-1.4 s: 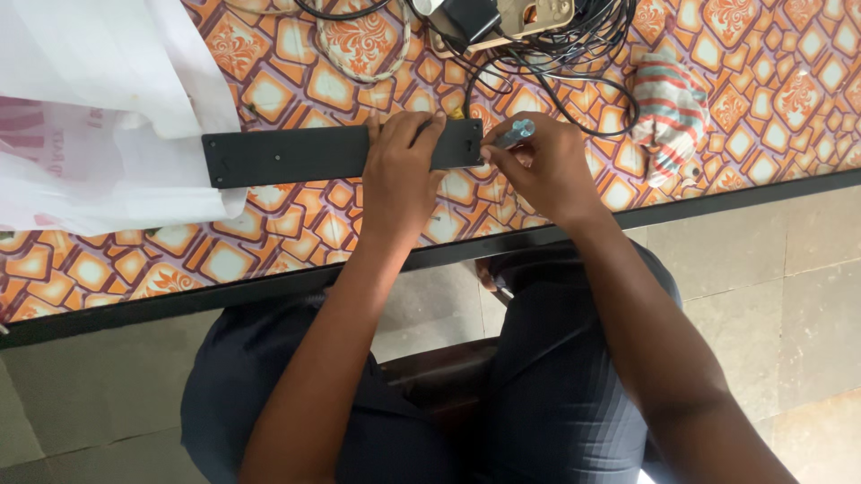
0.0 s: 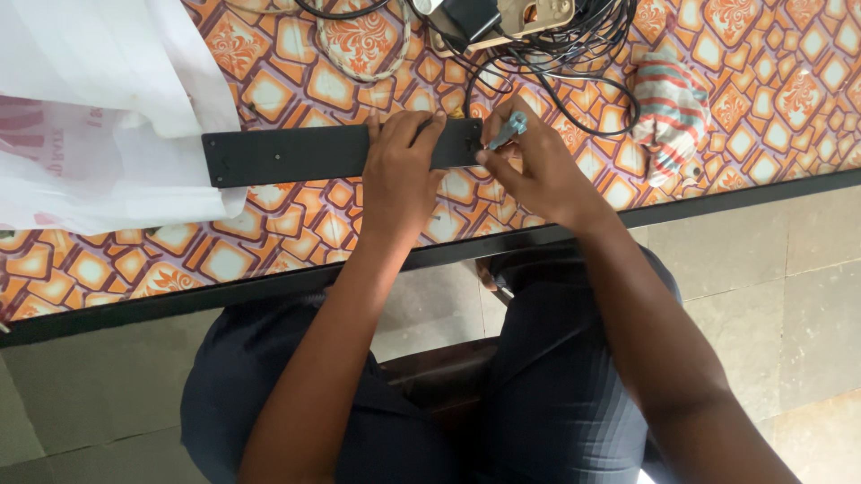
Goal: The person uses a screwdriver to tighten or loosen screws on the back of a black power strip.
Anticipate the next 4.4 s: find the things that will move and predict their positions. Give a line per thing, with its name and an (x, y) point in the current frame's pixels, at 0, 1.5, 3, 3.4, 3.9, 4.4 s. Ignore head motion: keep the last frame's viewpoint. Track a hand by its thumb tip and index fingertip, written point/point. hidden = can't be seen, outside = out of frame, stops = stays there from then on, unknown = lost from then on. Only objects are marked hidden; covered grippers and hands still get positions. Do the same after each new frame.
right hand: (484, 153)/(494, 139) (501, 135)/(503, 103) (483, 142)/(494, 128) (485, 140)/(486, 121) (488, 147)/(490, 111) (498, 133)/(494, 92)

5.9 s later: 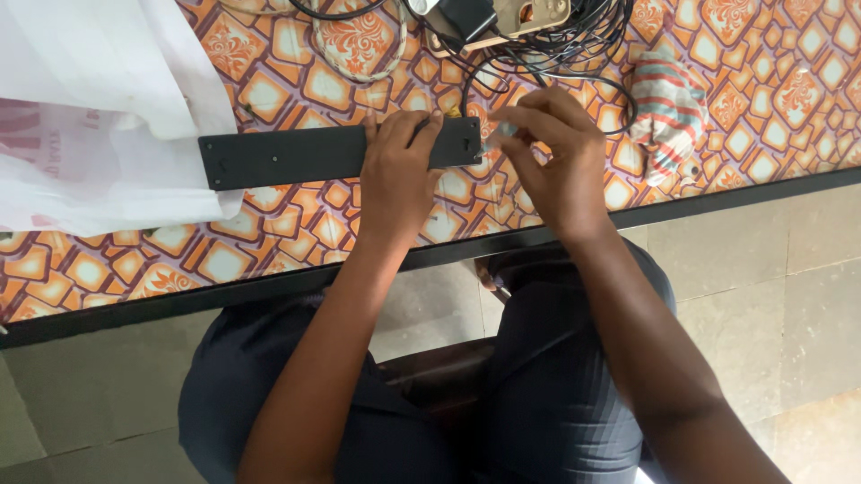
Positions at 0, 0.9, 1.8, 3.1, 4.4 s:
small blue-handled screwdriver: (500, 134) (496, 139) (475, 144) (500, 134) (501, 133)
right hand: (496, 136)/(497, 112) (497, 129)/(499, 107) (477, 156)/(480, 135) (494, 150)/(488, 137) (507, 139)/(487, 94)

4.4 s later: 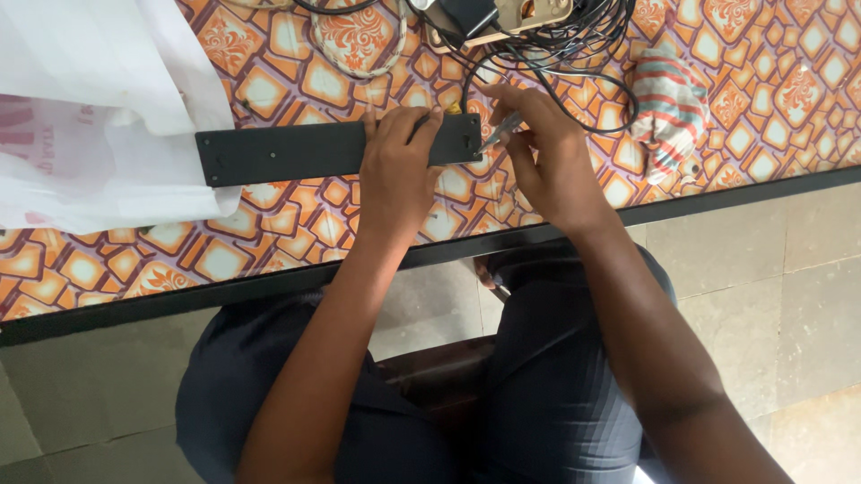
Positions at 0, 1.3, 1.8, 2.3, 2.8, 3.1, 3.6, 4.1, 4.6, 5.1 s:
right hand: (509, 135)/(489, 89) (510, 150)/(483, 133) (498, 130)/(490, 81) (505, 132)/(499, 103) (526, 145)/(511, 143) (488, 153)/(500, 128) (502, 136)/(506, 115) (511, 137)/(497, 101) (501, 132)/(512, 107) (505, 142)/(490, 119)

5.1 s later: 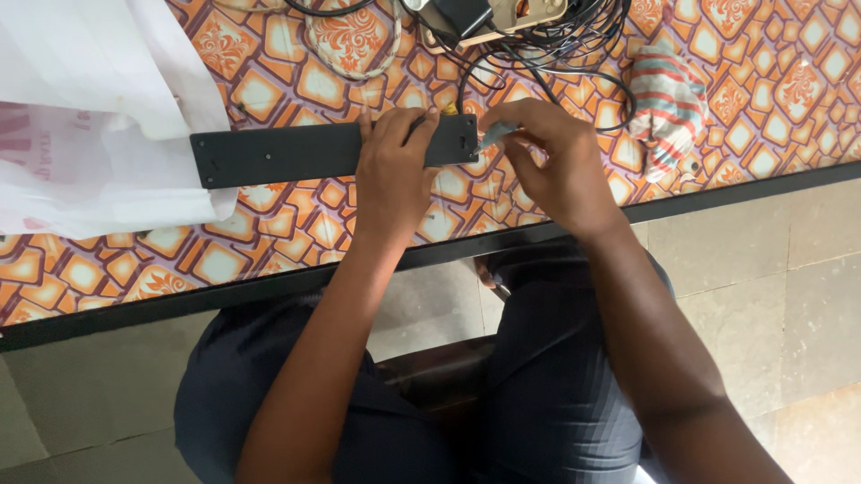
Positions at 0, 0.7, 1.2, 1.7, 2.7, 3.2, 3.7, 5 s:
small blue-handled screwdriver: (496, 133) (505, 129) (497, 139) (504, 125) (513, 135) (505, 125) (495, 138) (519, 131)
right hand: (502, 142)/(487, 119) (496, 135)/(499, 100) (520, 142)/(487, 120) (490, 125)/(493, 95) (521, 150)/(495, 141) (491, 134)/(493, 105) (495, 153)/(482, 129) (513, 136)/(502, 121)

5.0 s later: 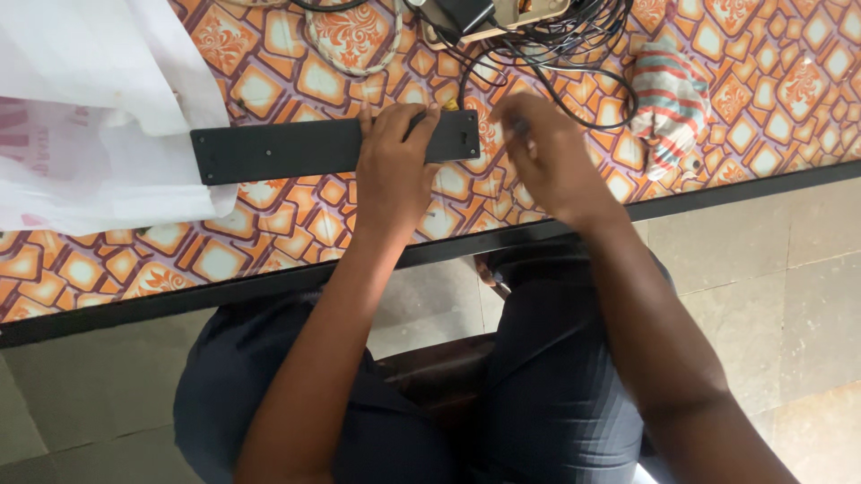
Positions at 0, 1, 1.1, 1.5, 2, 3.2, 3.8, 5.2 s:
small blue-handled screwdriver: (518, 128) (522, 110) (523, 109) (524, 101) (497, 126) (506, 133) (506, 136) (495, 133)
right hand: (512, 133)/(501, 118) (474, 146)/(481, 146) (475, 148)/(478, 146) (517, 127)/(505, 85) (495, 137)/(482, 122) (505, 144)/(490, 142) (520, 155)/(494, 148) (505, 135)/(494, 108)

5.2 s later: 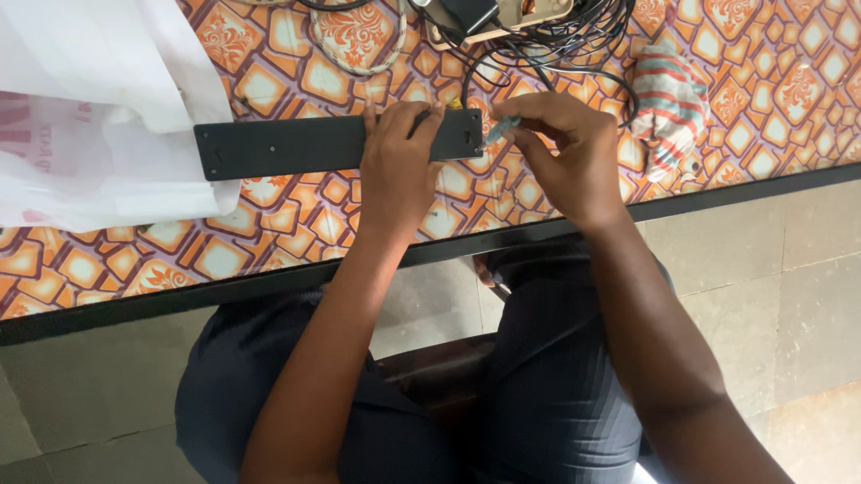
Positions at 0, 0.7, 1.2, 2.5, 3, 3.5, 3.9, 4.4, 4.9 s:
right hand: (512, 131)/(502, 104) (499, 124)/(500, 102) (498, 138)/(492, 110) (490, 153)/(476, 132) (503, 128)/(500, 101) (490, 135)/(491, 124) (499, 144)/(492, 128) (496, 122)/(510, 105) (484, 141)/(501, 130)

